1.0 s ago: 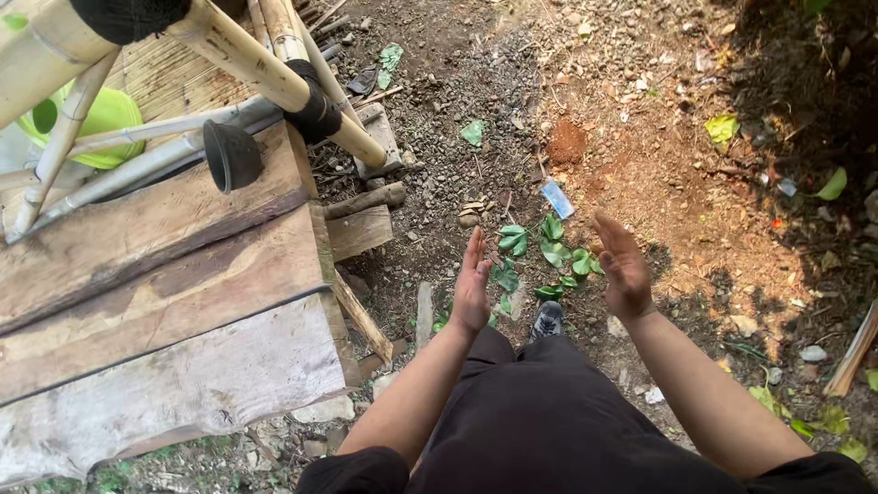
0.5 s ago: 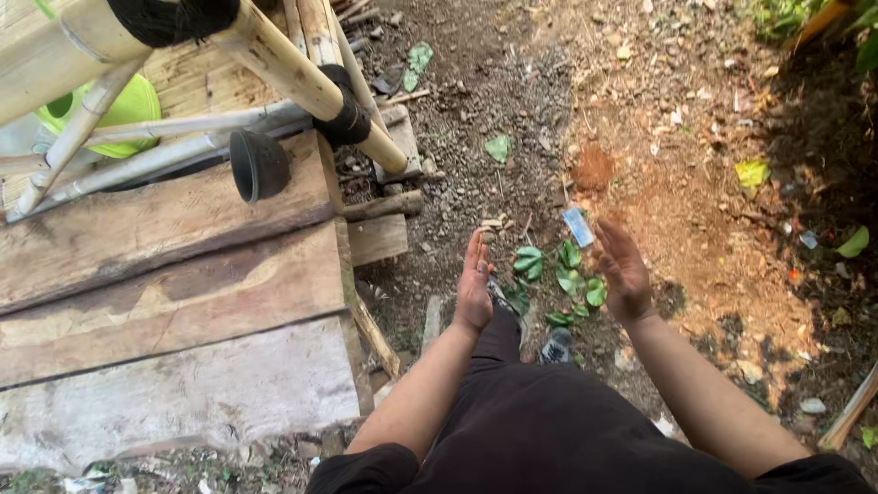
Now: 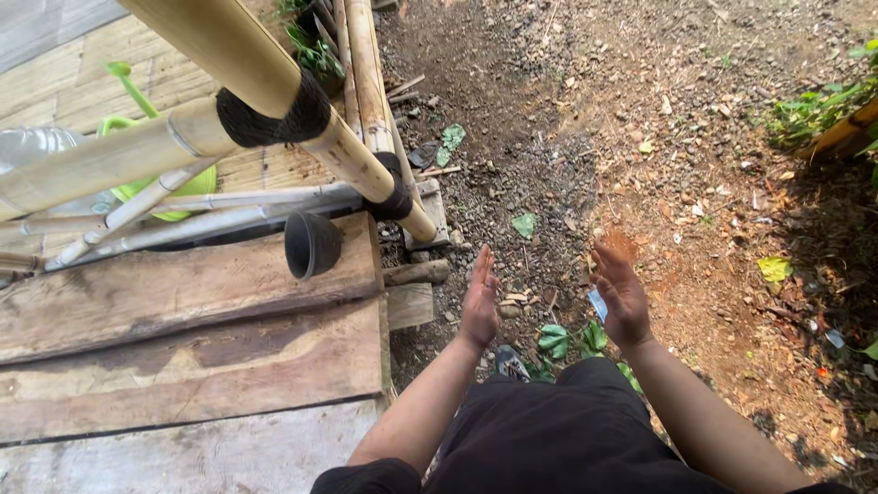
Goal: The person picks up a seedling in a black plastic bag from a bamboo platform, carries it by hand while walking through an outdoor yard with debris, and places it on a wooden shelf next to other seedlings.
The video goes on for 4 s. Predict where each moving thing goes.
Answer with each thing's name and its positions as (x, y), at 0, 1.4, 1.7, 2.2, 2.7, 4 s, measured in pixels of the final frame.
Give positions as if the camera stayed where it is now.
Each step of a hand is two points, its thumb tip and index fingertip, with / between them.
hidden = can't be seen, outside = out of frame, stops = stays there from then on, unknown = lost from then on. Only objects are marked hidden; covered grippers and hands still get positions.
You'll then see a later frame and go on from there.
left hand: (490, 275)/(482, 248) (565, 139)/(542, 130) (550, 137)/(527, 130) (542, 135)/(521, 127) (497, 135)/(482, 127) (385, 78)/(353, 90)
right hand: (599, 279)/(600, 247) (651, 130)/(641, 108) (647, 119)/(636, 97) (636, 112)/(624, 93) (571, 105)/(561, 87) (442, 22)/(428, 23)

